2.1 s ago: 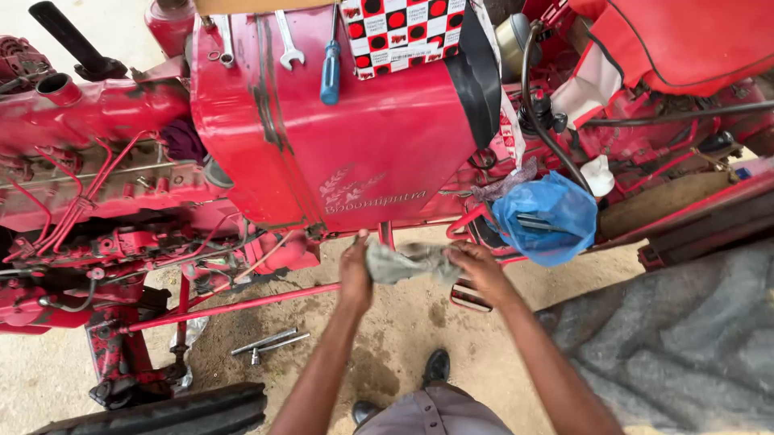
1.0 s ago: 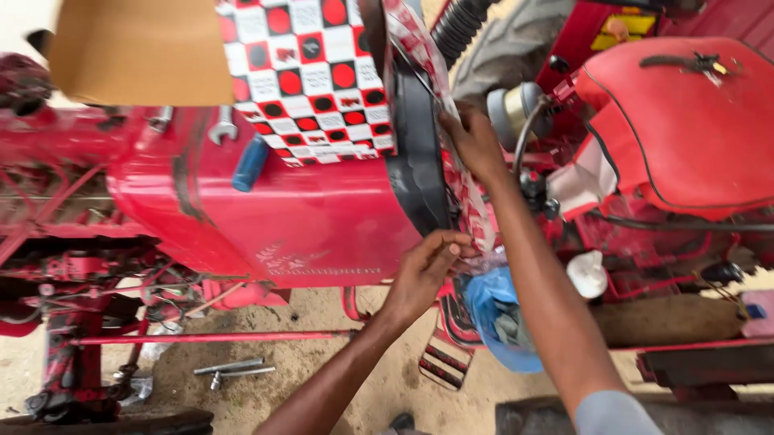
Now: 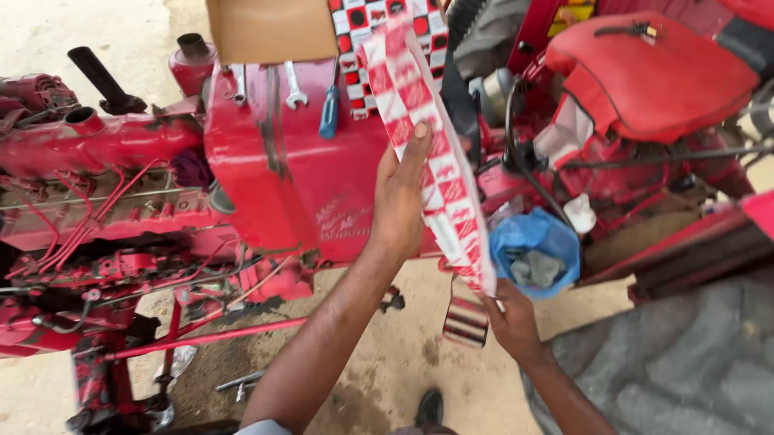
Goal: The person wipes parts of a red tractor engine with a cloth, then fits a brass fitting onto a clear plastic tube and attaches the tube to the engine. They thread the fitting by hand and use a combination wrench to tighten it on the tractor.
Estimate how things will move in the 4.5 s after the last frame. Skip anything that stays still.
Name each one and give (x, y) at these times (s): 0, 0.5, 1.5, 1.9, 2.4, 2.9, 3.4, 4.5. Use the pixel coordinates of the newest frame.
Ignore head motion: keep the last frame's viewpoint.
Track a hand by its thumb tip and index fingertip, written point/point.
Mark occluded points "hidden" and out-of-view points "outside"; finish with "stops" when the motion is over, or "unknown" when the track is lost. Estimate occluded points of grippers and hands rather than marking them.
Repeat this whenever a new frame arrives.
red and white plastic wrapper: (426, 157) (284, 331) (213, 309) (176, 327) (101, 342) (131, 330) (90, 295) (44, 307)
left hand: (418, 135)/(449, 130) (348, 299)/(356, 292) (253, 248)/(260, 255) (236, 253)/(245, 263) (211, 256)/(223, 263) (135, 267)/(149, 257) (174, 255)/(198, 240) (198, 257)/(195, 260)
right hand: (486, 291)/(485, 284) (359, 276)/(356, 270) (294, 268)/(287, 274) (271, 262)/(267, 255) (234, 277)/(227, 271) (248, 332)/(252, 322) (230, 286)/(234, 286) (234, 281)/(232, 275)

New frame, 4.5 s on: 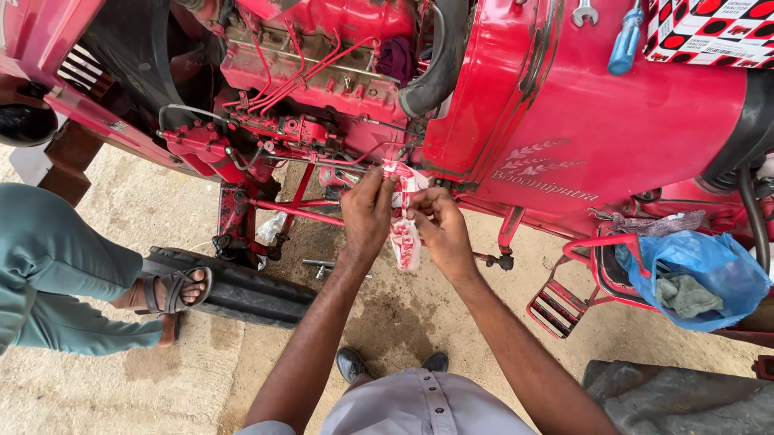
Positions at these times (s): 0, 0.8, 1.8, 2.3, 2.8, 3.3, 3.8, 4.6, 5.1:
red and white plastic wrapper: (405, 215) (401, 226) (447, 201) (525, 151) (347, 252) (301, 240) stops
clear plastic tube with brass end fittings: hidden hidden (535, 57) (533, 74) (530, 91) (528, 107) (467, 230) (502, 233) (549, 244)
left hand: (394, 175)/(387, 176) (394, 180)/(402, 194) (457, 236)/(457, 242) (436, 279)/(430, 260) (338, 327)/(334, 315) (409, 228)/(416, 219) (443, 162)/(452, 153) (472, 179)/(458, 165) (406, 224)/(412, 229)
right hand: (410, 211)/(408, 203) (415, 207)/(416, 199) (484, 117)/(478, 108) unknown

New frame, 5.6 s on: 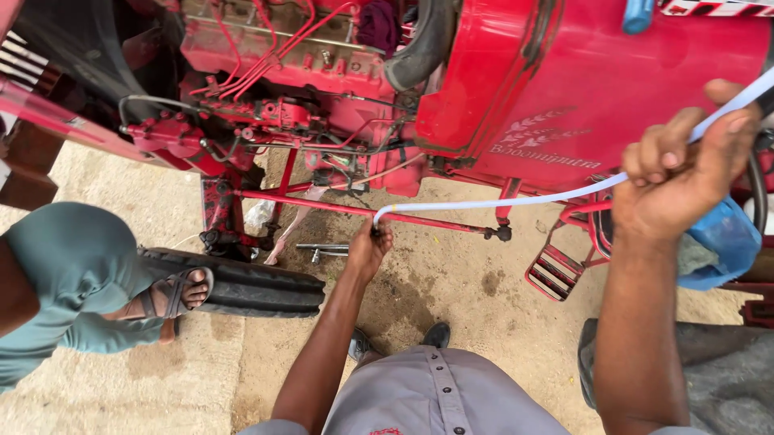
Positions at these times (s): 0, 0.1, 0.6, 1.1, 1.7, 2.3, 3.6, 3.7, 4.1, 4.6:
clear plastic tube with brass end fittings: (580, 192) (578, 190) (574, 186) (621, 220) (544, 212) (487, 172) (406, 91) (402, 93) (397, 93) (389, 83)
left hand: (368, 217)/(388, 224) (365, 212)/(386, 215) (381, 201)/(393, 192) (358, 230)/(360, 234) (331, 229)/(331, 217) (512, 98)/(518, 67) outside outside outside outside
right hand: (743, 129)/(705, 105) (740, 122)/(698, 102) outside/(773, 146) outside/(730, 139) (570, 159)/(534, 153) (496, 130)/(482, 126) (442, 39)/(426, 30) (439, 40)/(424, 32) (424, 45)/(417, 34) (421, 34)/(415, 28)

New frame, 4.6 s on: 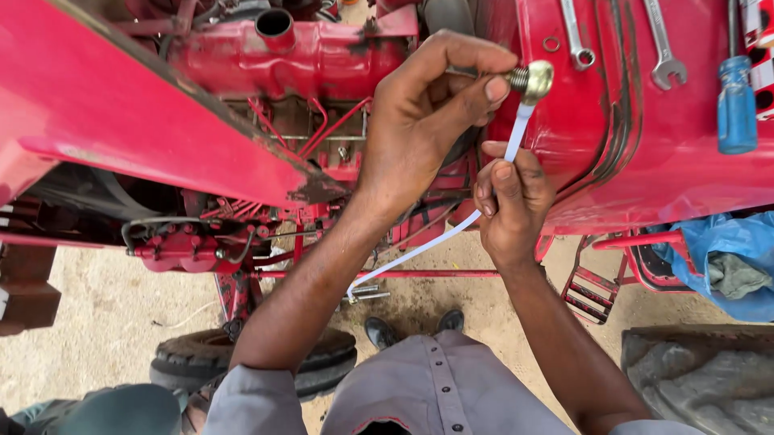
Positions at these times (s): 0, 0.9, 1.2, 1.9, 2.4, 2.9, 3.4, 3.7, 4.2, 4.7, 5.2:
clear plastic tube with brass end fittings: (472, 219) (468, 230) (457, 215) (465, 236) (473, 239) (479, 247) (484, 253) (482, 252) (470, 241) (456, 215) (437, 206)
brass banjo bolt: (518, 80) (532, 87) (506, 84) (500, 94) (513, 116) (511, 129) (505, 136) (510, 139) (509, 144) (479, 101) (481, 79)
small copper washer: (550, 43) (550, 43) (550, 43) hidden hidden hidden (538, 135) (527, 139) hidden hidden hidden
left hand: (497, 88)/(499, 71) (500, 96)/(512, 53) (480, 97)/(507, 65) (476, 104)/(500, 79) (486, 119)/(510, 98) (485, 135)/(509, 114) (473, 141)/(504, 117) (478, 142)/(504, 122) (480, 149)/(489, 142) (456, 109)/(480, 91) (455, 84)/(477, 73)
right hand: (506, 169)/(488, 151) (492, 171)/(470, 152) (471, 172)/(454, 168) (544, 36)/(557, 27) (556, 89)/(539, 78) (537, 139)/(533, 118) (534, 155)/(561, 129) (529, 159)/(546, 135) (518, 164)/(520, 129) (473, 170)/(484, 128) (450, 174)/(442, 161)

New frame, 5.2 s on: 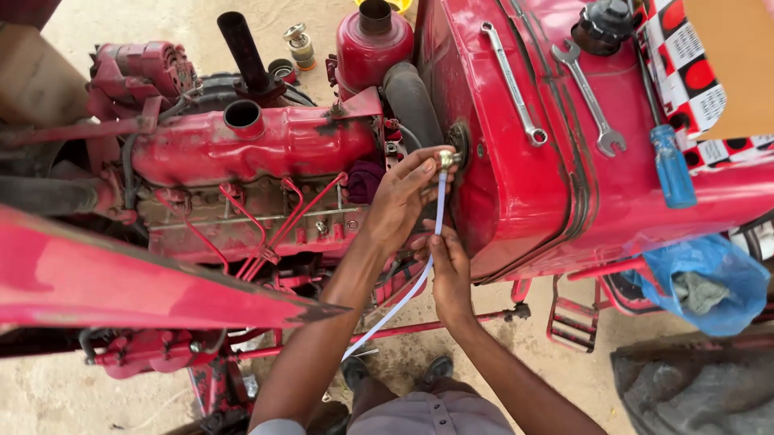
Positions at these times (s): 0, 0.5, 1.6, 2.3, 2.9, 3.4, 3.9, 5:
clear plastic tube with brass end fittings: (426, 272) (394, 243) (378, 243) (378, 246) (377, 252) (371, 256) (372, 265) (395, 245)
left hand: (427, 164)/(445, 151) (447, 149)/(463, 143) (449, 159)/(456, 133) (451, 157)/(455, 136) (450, 159)/(446, 164) (456, 154)/(448, 145) (458, 156)/(454, 151) (454, 153)/(448, 144)
right hand: (433, 237)/(424, 224) (435, 215)/(432, 206) (443, 213)/(442, 203) (447, 212)/(444, 202) (447, 213)/(443, 204) (447, 215)/(443, 207) (446, 214)/(442, 207) (422, 242)/(418, 236)

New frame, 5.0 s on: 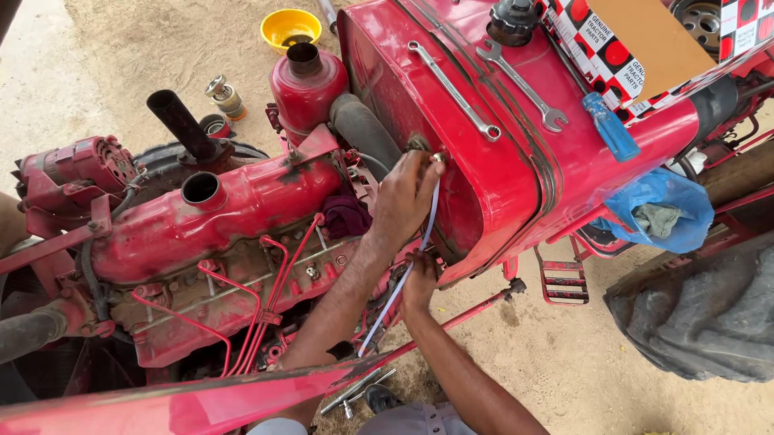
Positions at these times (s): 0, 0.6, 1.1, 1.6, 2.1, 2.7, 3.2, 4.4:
clear plastic tube with brass end fittings: (411, 266) (419, 257) (423, 266) (442, 245) (536, 294) stops
purple cloth: (346, 215) (346, 215) (346, 215) (372, 203) (426, 295) (394, 318) (413, 359) (583, 347)
large combination wrench: hidden hidden hidden hidden hidden hidden (733, 343) (732, 282)
left hand: (439, 165)/(430, 158) (443, 161)/(433, 156) (446, 158)/(435, 158) (353, 199)/(357, 183) (420, 300)/(403, 297) (365, 339)/(362, 338) (389, 331)/(388, 326) (597, 336)/(589, 324)
right hand: (421, 252)/(415, 248) (420, 255)/(411, 251) (415, 258)/(411, 254) (407, 280)/(399, 275) (426, 289)/(418, 262) (420, 307)/(403, 304) (418, 307)/(407, 296) (640, 305)/(611, 287)

